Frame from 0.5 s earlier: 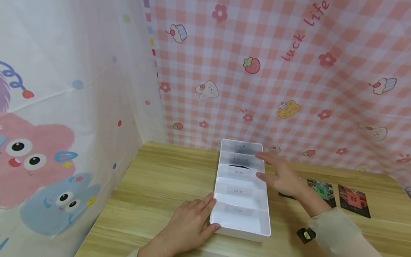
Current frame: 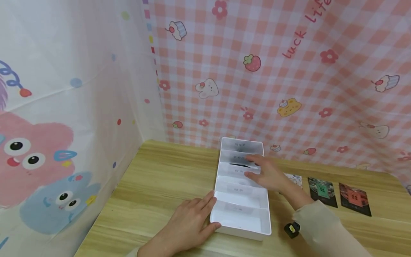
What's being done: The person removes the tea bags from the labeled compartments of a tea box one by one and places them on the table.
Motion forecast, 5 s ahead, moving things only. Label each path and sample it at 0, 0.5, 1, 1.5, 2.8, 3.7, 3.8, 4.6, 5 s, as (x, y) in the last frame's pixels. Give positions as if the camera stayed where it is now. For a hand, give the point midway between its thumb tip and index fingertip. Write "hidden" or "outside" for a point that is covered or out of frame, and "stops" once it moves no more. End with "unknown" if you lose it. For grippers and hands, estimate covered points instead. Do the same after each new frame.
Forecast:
black tea bag with yellow label: (239, 165) (242, 165) (244, 166) (244, 165) (257, 156) (285, 167) (289, 171) (301, 192) (301, 204)
right hand: (242, 163) (240, 167) (240, 167) (241, 167) (261, 148) (290, 160) (294, 162) (302, 178) (300, 188)

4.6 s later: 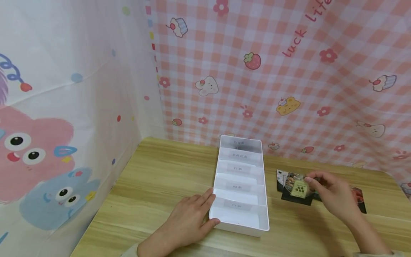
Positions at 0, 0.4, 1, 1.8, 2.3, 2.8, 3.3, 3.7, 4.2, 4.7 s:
black tea bag with yellow label: (299, 189) (299, 201) (296, 210) (292, 215) stops
right hand: (300, 176) (298, 185) (292, 193) (285, 199) (289, 197) (294, 184) (290, 172) (280, 162) (265, 150) (251, 146)

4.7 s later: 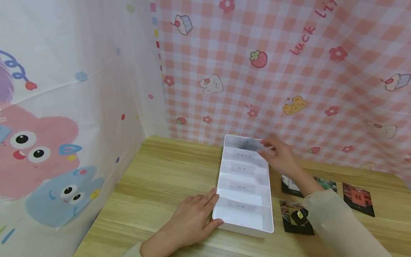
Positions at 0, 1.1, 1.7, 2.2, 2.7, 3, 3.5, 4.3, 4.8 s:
black tea bag with teal label: hidden hidden (247, 146) (254, 145) (267, 147) (277, 151) (294, 164) (325, 185) (339, 202)
right hand: (256, 146) (245, 151) (247, 146) (254, 141) (266, 140) (277, 144) (293, 158) (325, 174) (338, 189)

